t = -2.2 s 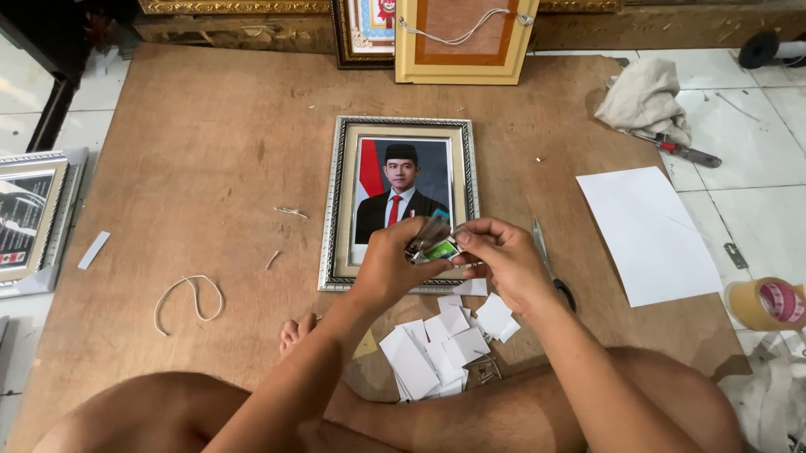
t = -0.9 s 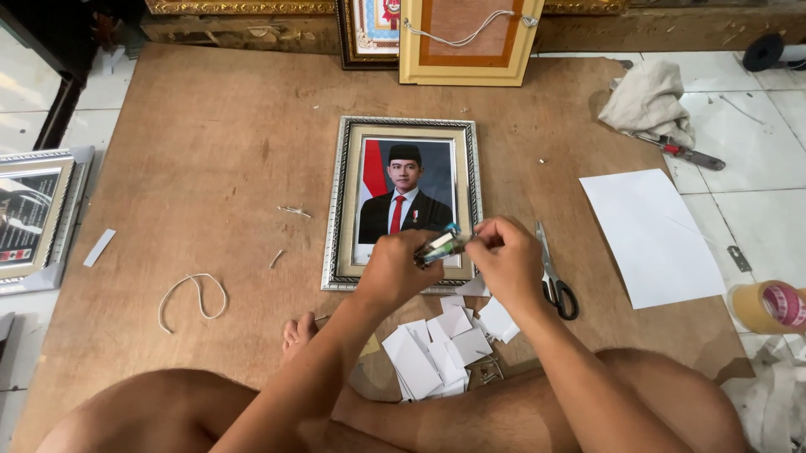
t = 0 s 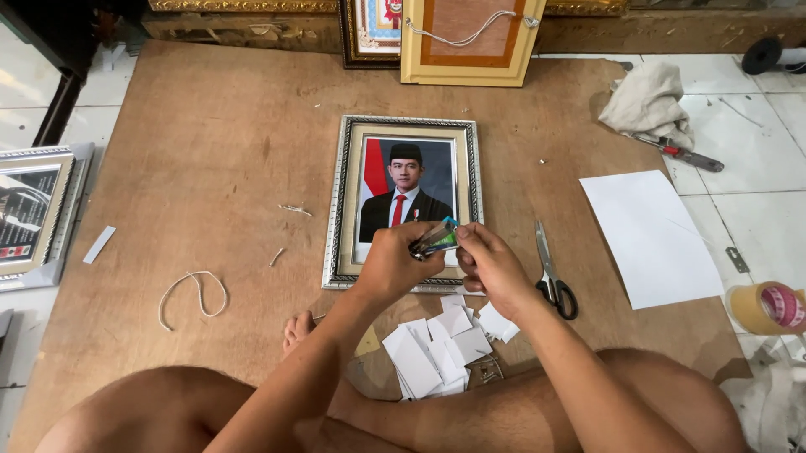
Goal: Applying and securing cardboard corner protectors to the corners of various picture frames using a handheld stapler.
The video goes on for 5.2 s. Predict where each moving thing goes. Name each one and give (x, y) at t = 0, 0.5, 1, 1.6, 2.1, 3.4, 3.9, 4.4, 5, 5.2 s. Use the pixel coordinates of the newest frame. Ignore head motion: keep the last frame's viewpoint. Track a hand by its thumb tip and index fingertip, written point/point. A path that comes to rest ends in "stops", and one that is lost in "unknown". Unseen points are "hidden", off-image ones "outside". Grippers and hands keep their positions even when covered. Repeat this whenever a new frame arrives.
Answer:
metal stapler with blue tips: (435, 237) (434, 236) (434, 238) (436, 238) (405, 228) (417, 225) (418, 225) (417, 223) (406, 221) (413, 221)
small green staple box: (443, 243) (444, 242) (449, 241) (456, 239) (522, 230) stops
left hand: (446, 258)/(440, 239) (445, 259)/(441, 240) (445, 261)/(442, 234) (448, 254)/(451, 234) (413, 220)/(421, 206) (427, 226)/(430, 210) (429, 224)/(434, 209) (425, 219)/(430, 203) (420, 228)/(412, 192) (423, 227)/(419, 194)
right hand: (461, 229)/(462, 241) (464, 224)/(465, 241) (473, 216)/(470, 237) (460, 228)/(464, 243) (526, 231)/(534, 229) (436, 249)/(445, 208) (435, 246)/(446, 208) (428, 255)/(419, 232) (448, 252)/(456, 231) (448, 247)/(453, 219)

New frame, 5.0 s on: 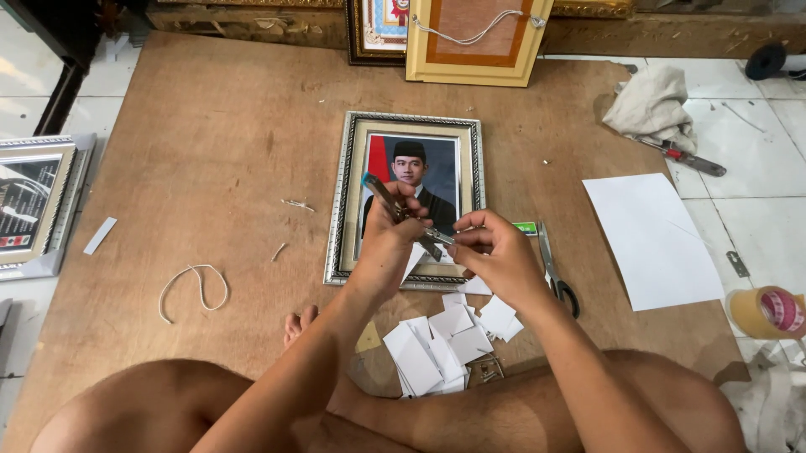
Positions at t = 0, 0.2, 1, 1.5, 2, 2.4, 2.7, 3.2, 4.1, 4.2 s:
silver-framed portrait: (408, 200) (408, 200) (408, 200) (407, 204) (403, 180) (398, 194) (404, 264) (449, 351) (454, 382) (433, 386)
metal stapler with blue tips: (407, 220) (414, 220) (457, 248) (508, 256) (504, 254) (510, 259) (557, 239) (632, 240) (612, 253) (595, 250)
white cardboard piece: (414, 259) (414, 259) (408, 265) (476, 226) (474, 234) (485, 260) (534, 276) outside (796, 377) (767, 379)
left hand: (421, 227)/(414, 191) (424, 227)/(421, 193) (400, 289)/(387, 260) (351, 211)/(322, 210) (322, 183)/(324, 200) (282, 174)/(299, 190) (259, 160)/(259, 146) (587, 258)/(580, 162) (554, 250)/(565, 200) (545, 251)/(550, 207)
right hand: (449, 252)/(457, 231) (449, 247)/(454, 219) (437, 261)/(445, 252) (489, 217)/(496, 227) (485, 221)/(491, 225) (500, 221)/(497, 214) (534, 217)/(534, 190) (604, 218)/(636, 163) (530, 243)/(594, 205) (526, 256)/(574, 197)

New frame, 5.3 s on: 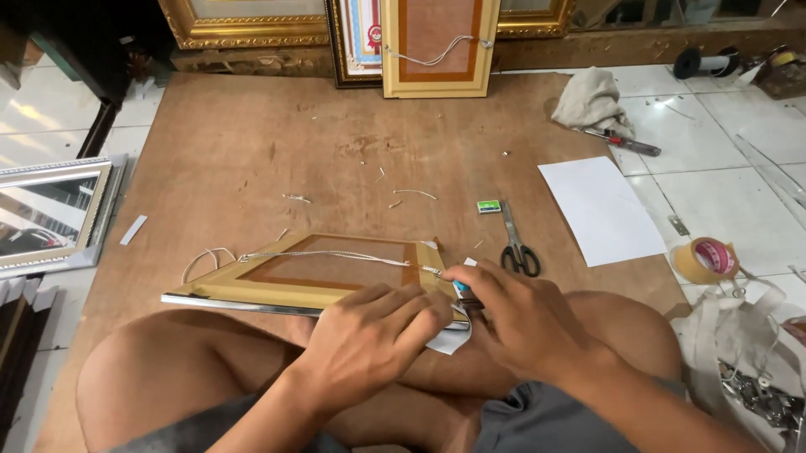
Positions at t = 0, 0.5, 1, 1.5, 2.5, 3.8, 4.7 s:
silver-framed portrait: (325, 272) (321, 274) (317, 266) (319, 258) (312, 257) (305, 206) (361, 153)
metal stapler with blue tips: (465, 297) (455, 317) (463, 287) (445, 302) (443, 298) (492, 216) (491, 122)
white cardboard piece: (448, 338) (449, 346) (442, 336) (438, 336) (434, 333) (441, 220) (462, 112)
left hand: (431, 331)/(436, 310) (430, 340)/(433, 324) (424, 328)/(432, 308) (420, 327)/(422, 314) (418, 331)/(412, 321) (417, 227)/(416, 221) (464, 82)/(461, 92)
right hand: (476, 315)/(448, 272) (461, 330)/(447, 292) (455, 335)/(451, 257) (456, 321)/(427, 280) (425, 334)/(422, 278) (467, 239)/(465, 198) (456, 113)/(464, 86)

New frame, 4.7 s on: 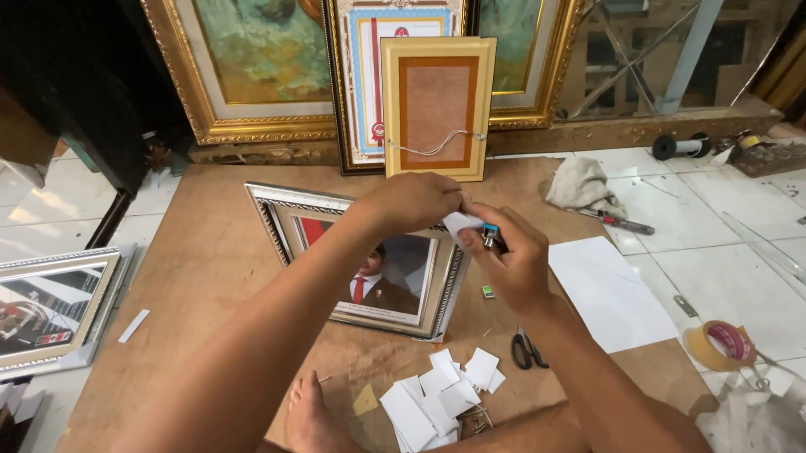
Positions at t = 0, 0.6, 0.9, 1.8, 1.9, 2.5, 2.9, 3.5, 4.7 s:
silver-framed portrait: (363, 262) (352, 279) (319, 308) (286, 385) (288, 384) (294, 374) (290, 377) (281, 376) (267, 366)
metal stapler with blue tips: (491, 239) (500, 260) (513, 328) (424, 419) (423, 418) (418, 418) (433, 403) (402, 413) (390, 399)
white cardboard piece: (462, 225) (460, 250) (444, 308) (415, 448) (417, 447) (418, 438) (414, 437) (405, 438) (397, 421)
left hand: (462, 197)/(460, 202) (438, 250)/(439, 235) (419, 306)/(417, 287) outside/(381, 426) (384, 452)/(383, 422) (381, 440)/(383, 414) (375, 445)/(381, 417) (369, 436)/(374, 404) (369, 425)/(369, 373)
right hand: (456, 231)/(462, 205) (461, 249)/(463, 242) (457, 318)/(461, 263) outside/(399, 393) outside/(400, 394) (419, 452)/(407, 397) (460, 448)/(418, 391) outside/(378, 393) (385, 428)/(379, 389)

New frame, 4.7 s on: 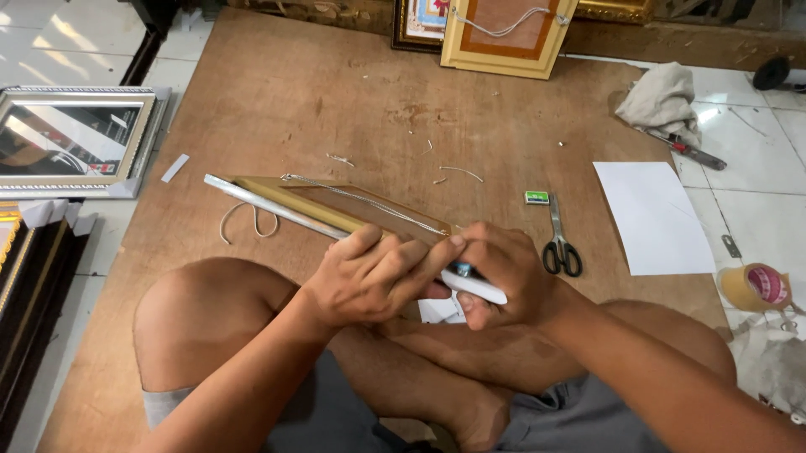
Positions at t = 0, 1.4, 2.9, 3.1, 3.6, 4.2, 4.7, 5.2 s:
silver-framed portrait: (346, 216) (382, 146) (385, 141) (389, 135) (396, 126) stops
metal stapler with blue tips: (462, 271) (465, 231) (525, 202) (567, 174) (564, 153) (558, 160) (530, 167) (555, 153)
white cardboard piece: (475, 288) (231, 84) (245, 70) (247, 70) (268, 57) (262, 63) stops
white cardboard piece: hidden hidden (507, 205) (553, 138) (520, 128) (520, 121) (524, 110) (522, 121)
left hand: (446, 288)/(450, 240) (450, 143)/(446, 111) (467, 140)/(453, 101) (493, 136)/(483, 98) (517, 144)/(518, 97) (518, 129)/(512, 110) (518, 121)/(511, 107) (525, 125)/(516, 101)
right hand: (456, 294)/(449, 260) (451, 246)/(461, 244) (506, 217)/(516, 226) (548, 150)/(546, 161) (528, 141)/(541, 133) (527, 133)/(541, 138) (514, 146)/(539, 113) (513, 136)/(542, 129)

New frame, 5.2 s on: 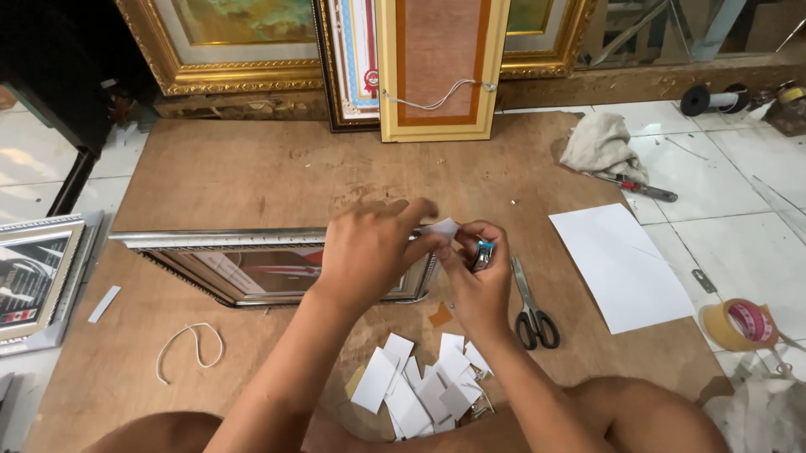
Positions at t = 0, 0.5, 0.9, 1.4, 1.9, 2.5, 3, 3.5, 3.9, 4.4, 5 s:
silver-framed portrait: (300, 266) (286, 285) (258, 340) (283, 366) (284, 363) (283, 362) (273, 366) (271, 322) (291, 297) (297, 289) (262, 334)
metal stapler with blue tips: (482, 254) (477, 308) (521, 352) (468, 363) (461, 364) (459, 373) (498, 347) (499, 297) (497, 267) (475, 271) (503, 331)
white cardboard piece: (123, 238) (99, 270) (58, 360) (66, 430) (71, 425) (69, 425) (56, 419) (68, 332) (92, 288) (105, 268) (64, 350)
white cardboard piece: (440, 230) (447, 254) (448, 332) (452, 401) (452, 397) (453, 395) (449, 384) (451, 298) (445, 266) (446, 260) (447, 322)
left hand: (440, 239)/(428, 214) (439, 265)/(437, 246) (450, 340)/(433, 317) (434, 399)/(440, 367) (439, 396)/(439, 366) (434, 389)/(441, 364) (440, 388)/(437, 369) (434, 309)/(431, 304) (432, 267)/(437, 260) (442, 253)/(420, 221) (426, 323)/(421, 328)
right hand: (436, 244)/(465, 230) (456, 271)/(459, 244) (512, 292)/(511, 313) (471, 397)/(450, 340) (463, 397)/(444, 334) (449, 392)/(445, 349) (479, 367)/(467, 316) (465, 298)/(462, 289) (462, 258)/(468, 267) (440, 271)/(445, 244) (476, 308)/(466, 268)

